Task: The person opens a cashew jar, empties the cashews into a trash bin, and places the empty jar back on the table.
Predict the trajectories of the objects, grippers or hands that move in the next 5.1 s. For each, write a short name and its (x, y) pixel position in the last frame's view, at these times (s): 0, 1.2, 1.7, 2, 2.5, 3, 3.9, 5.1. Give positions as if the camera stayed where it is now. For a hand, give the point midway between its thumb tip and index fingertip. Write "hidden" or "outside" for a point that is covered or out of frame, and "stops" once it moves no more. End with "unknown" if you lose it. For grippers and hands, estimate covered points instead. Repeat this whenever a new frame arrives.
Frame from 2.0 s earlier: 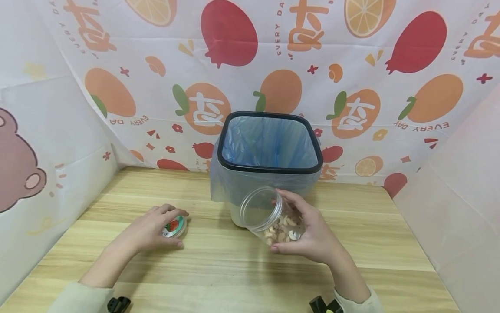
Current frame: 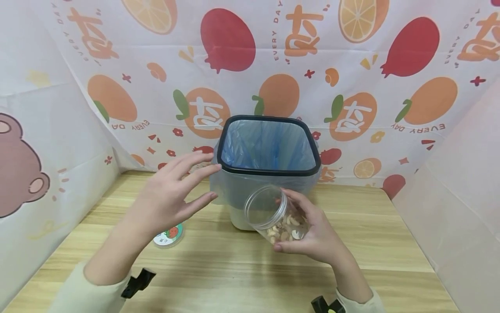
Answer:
clear plastic cashew jar: hidden (282, 213) (309, 196) (320, 188) (330, 168) (333, 152) (318, 131) (304, 125)
left hand: (205, 182) (234, 177) stops

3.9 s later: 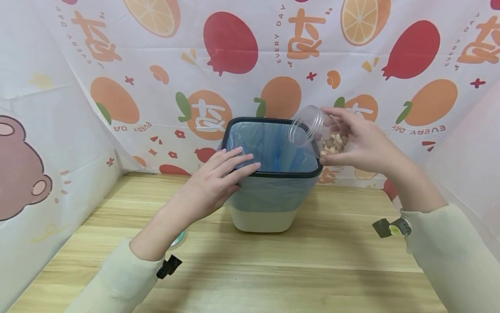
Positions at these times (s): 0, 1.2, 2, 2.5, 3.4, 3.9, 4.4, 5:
clear plastic cashew jar: (320, 133) (307, 127) (304, 129) (301, 129) (299, 131) (298, 131) stops
right hand: (308, 135) (294, 127) (289, 128) (286, 128) stops

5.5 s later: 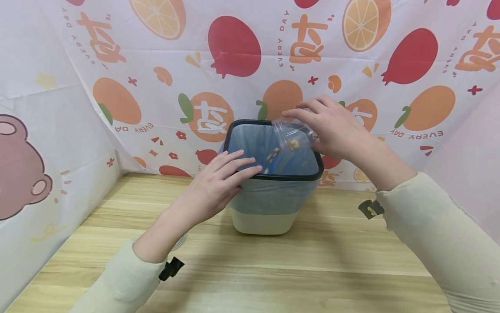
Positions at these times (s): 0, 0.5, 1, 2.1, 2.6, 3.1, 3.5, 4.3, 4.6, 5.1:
clear plastic cashew jar: (295, 135) (292, 134) (292, 135) (313, 121) (328, 124) (345, 138) (354, 158) (350, 192) (347, 199) (342, 214)
right hand: (285, 131) (282, 127) (282, 131) (300, 122) (316, 124) (334, 138) (344, 158) (338, 189) (336, 197) (332, 212)

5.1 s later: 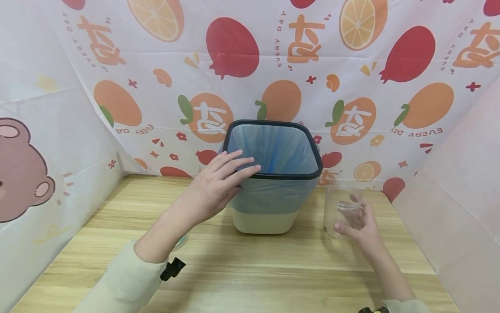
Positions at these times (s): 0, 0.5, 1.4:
clear plastic cashew jar: (342, 212) (336, 227) (335, 231)
right hand: (332, 211) (326, 224) (324, 229)

